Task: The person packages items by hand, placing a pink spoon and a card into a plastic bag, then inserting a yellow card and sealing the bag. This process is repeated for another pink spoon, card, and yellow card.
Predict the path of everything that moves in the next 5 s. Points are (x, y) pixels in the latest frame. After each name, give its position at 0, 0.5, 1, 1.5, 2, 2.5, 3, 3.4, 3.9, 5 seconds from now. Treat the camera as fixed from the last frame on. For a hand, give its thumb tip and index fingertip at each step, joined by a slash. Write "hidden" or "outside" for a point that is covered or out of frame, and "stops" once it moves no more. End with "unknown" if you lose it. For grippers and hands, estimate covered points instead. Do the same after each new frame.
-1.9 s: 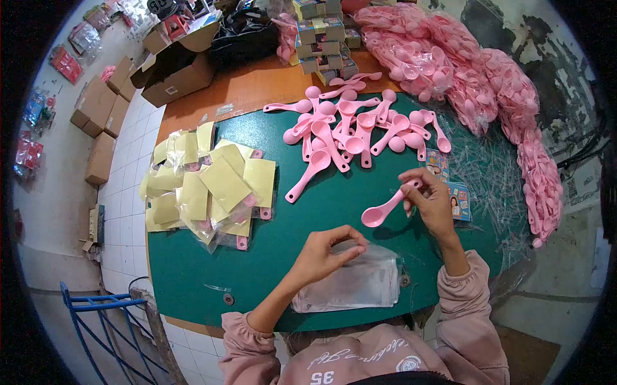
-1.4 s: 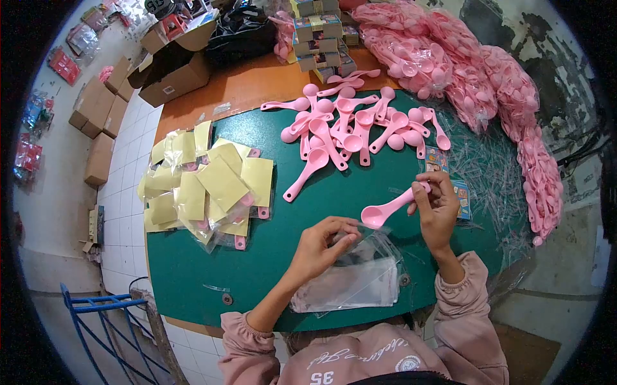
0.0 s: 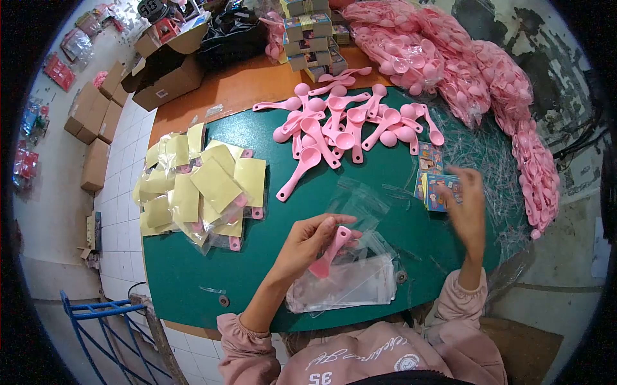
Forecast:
pink plastic spoon: (331, 252) (331, 253) (334, 257) (338, 273) (356, 246) (348, 206) (345, 218) (343, 227) (349, 239) (352, 228)
clear plastic bag: (344, 234) (347, 235) (353, 237) (356, 259) (362, 237) (337, 202) (337, 206) (332, 218) (336, 227) (333, 215)
picture card with yellow back: (444, 193) (456, 196) (435, 189) (376, 255) (350, 236) (336, 180) (334, 189) (326, 204) (329, 212) (328, 205)
left hand: (333, 218)/(352, 221) (335, 217)/(352, 220) (343, 223)/(359, 226) (355, 247)/(361, 250) (327, 249)/(327, 206) (332, 234)/(319, 204) (326, 242)/(312, 205) (330, 249)/(324, 203) (342, 250)/(358, 233) (336, 247)/(329, 241)
right hand: (438, 192)/(448, 175) (480, 185)/(482, 182) (463, 176)/(460, 171) (380, 240)/(380, 224) (376, 231)/(379, 223) (357, 247)/(351, 224) (337, 258)/(339, 245) (343, 276)/(344, 267) (502, 150)/(503, 145) (358, 229)/(362, 227)

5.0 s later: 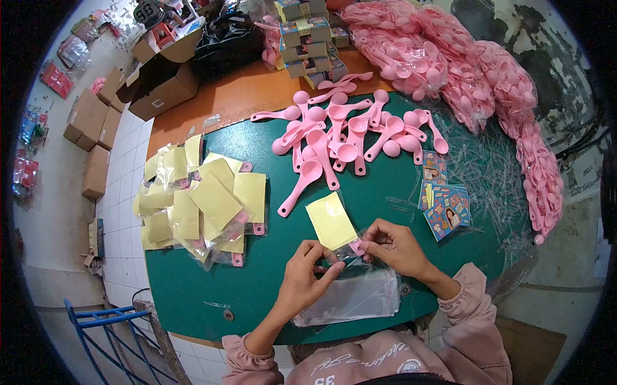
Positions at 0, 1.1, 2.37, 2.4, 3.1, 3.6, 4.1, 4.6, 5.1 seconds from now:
pink plastic spoon: (301, 187) (301, 187) (364, 208) (372, 207) (382, 243) (386, 225) (370, 245) (337, 281) (337, 283)
clear plastic bag: (335, 229) (329, 231) (194, 262) stops
clear plastic bag: hidden hidden (357, 276) (358, 272) (349, 270) (348, 263) (346, 268) (341, 272) (352, 259)
picture card with yellow back: (331, 221) (326, 222) (194, 265) stops
picture card with yellow back: (447, 214) (447, 214) (447, 214) (447, 214) (447, 214) (447, 214) (447, 214) (447, 214) (457, 204)
left hand: (339, 264)/(332, 257) (326, 266)/(314, 230) (354, 265)/(351, 257) (355, 263)/(350, 257) (347, 262)/(347, 251) (344, 253)/(339, 228) (352, 265)/(352, 237) (345, 250)/(360, 252) (341, 245)/(359, 247)
right hand: (361, 245)/(366, 243) (377, 236)/(368, 215) (367, 217)/(361, 205) (377, 216)/(370, 203) (390, 225)/(391, 215) (394, 217)/(398, 208) (388, 224)/(385, 216) (379, 270)/(367, 242) (465, 203)/(479, 183)

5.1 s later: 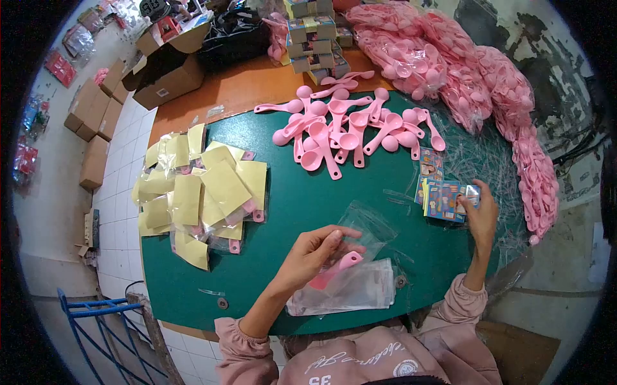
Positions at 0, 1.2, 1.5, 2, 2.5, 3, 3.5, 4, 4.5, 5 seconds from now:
pink plastic spoon: (335, 270) (347, 291) (358, 265) (362, 254) (359, 250) (356, 247) (353, 244) (358, 243) (361, 242) (366, 237)
clear plastic bag: (350, 245) (352, 274) (368, 257) (371, 247) (344, 227) (343, 227) (343, 228) (344, 227) (346, 226) (350, 224)
picture card with yellow back: (453, 200) (370, 274) (359, 256) (356, 244) (340, 213) (341, 217) (343, 213) (344, 215) (345, 215) (348, 212)
left hand: (339, 231)/(357, 235) (367, 270)/(372, 237) (343, 270)/(346, 226) (336, 264)/(344, 241) (332, 258)/(315, 224) (331, 267)/(320, 227) (331, 256)/(348, 240) (332, 256)/(350, 254) (334, 258)/(355, 258) (330, 257)/(351, 254)
right hand: (461, 199)/(475, 181) (379, 272)/(385, 260) (388, 252)/(394, 240) (385, 240)/(388, 228) (358, 276)/(354, 253) (344, 281)/(343, 268) (471, 180)/(468, 176) (371, 278)/(369, 256) (503, 153)/(498, 146) (369, 256)/(370, 238)

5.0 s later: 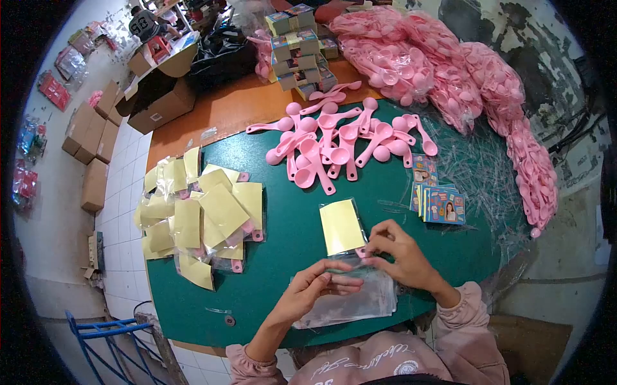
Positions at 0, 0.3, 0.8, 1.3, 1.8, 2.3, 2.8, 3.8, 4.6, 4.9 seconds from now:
pink plastic spoon: (406, 154) (406, 154) (406, 154) (406, 154) (407, 153) (432, 143) (404, 221) (386, 240) (362, 266) (354, 266)
clear plastic bag: (346, 238) (345, 242) (345, 240) (343, 240) (185, 218) stops
picture card with yellow back: (342, 227) (342, 232) (343, 233) (342, 233) (182, 214) stops
left hand: (328, 272)/(348, 267) (341, 278)/(337, 268) (338, 265)/(329, 254) (332, 265)/(329, 243) (329, 263)/(318, 240) (342, 260)/(340, 239) (354, 262)/(355, 256) (355, 260)/(358, 243) (353, 254)/(360, 247) (348, 256)/(360, 258)
right hand: (366, 268)/(366, 250) (365, 267)/(366, 261) (366, 254)/(370, 248) (367, 258)/(364, 236) (413, 169)/(419, 160) (441, 137)/(447, 131) (425, 198)/(423, 187) (410, 216)/(414, 203) (377, 240)/(383, 230) (381, 244)/(384, 239)

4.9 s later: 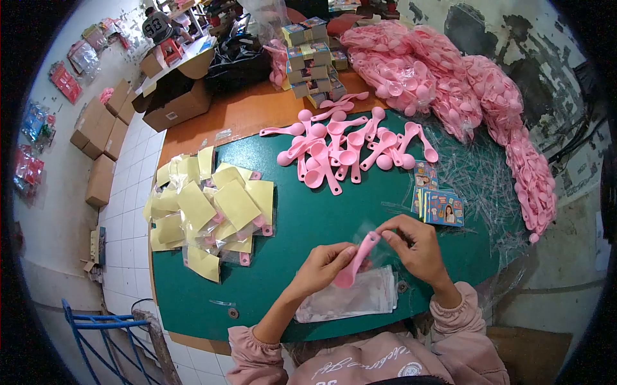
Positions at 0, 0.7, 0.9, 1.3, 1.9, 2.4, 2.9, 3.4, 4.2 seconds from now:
pink plastic spoon: (358, 260) (339, 269) (342, 272) (346, 273) (359, 288) (366, 268) (361, 251) (360, 249) (352, 262)
clear plastic bag: (355, 262) (352, 251) (354, 254) (358, 259) (361, 278) (379, 256) (348, 239) (347, 240) (342, 246)
picture card with yellow back: (445, 209) (446, 209) (451, 208) (420, 220) (376, 266) (374, 250) (343, 226) (343, 226) (342, 232)
left hand: (353, 249)/(364, 253) (340, 237)/(359, 240) (342, 239)/(359, 241) (353, 248)/(366, 247) (368, 267)/(370, 235) (339, 271)/(339, 228) (336, 272)/(330, 248) (343, 285)/(336, 255) (335, 274)/(343, 264)
right hand: (384, 237)/(387, 233) (457, 210)/(469, 195) (452, 213)/(464, 196) (437, 220)/(435, 206) (378, 272)/(381, 260) (392, 254)/(397, 246) (363, 288)/(357, 270) (358, 291)/(356, 279) (475, 169)/(477, 165)

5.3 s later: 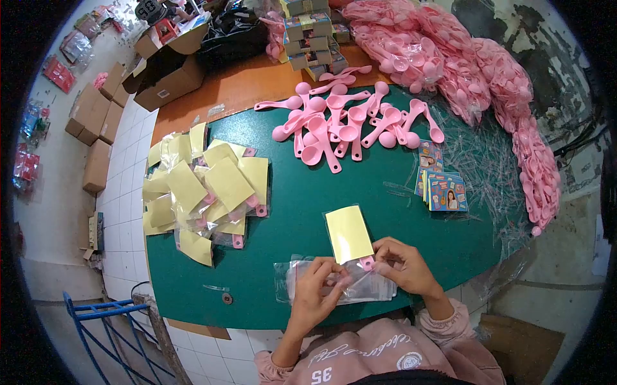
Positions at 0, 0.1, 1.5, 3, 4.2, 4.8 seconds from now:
pink plastic spoon: (357, 131) (357, 131) (364, 141) (368, 226) (348, 282) (345, 284)
clear plastic bag: (351, 243) (347, 241) (197, 176) stops
clear plastic bag: hidden hidden (342, 275) (347, 238) (356, 272) (354, 271)
picture card with yellow back: (349, 233) (345, 233) (194, 169) stops
picture card with yellow back: (448, 193) (448, 193) (448, 193) (448, 193) (398, 238) (399, 245)
left hand: (346, 278)/(343, 271) (345, 278)/(341, 272) (359, 261)/(357, 243) (348, 235)/(354, 233) (363, 245)/(372, 249) (367, 250)/(371, 259)
right hand: (371, 269)/(378, 264) (370, 266)/(377, 263) (381, 163)/(384, 150) (379, 207)/(384, 189) (421, 231)/(418, 219) (425, 234)/(419, 221)

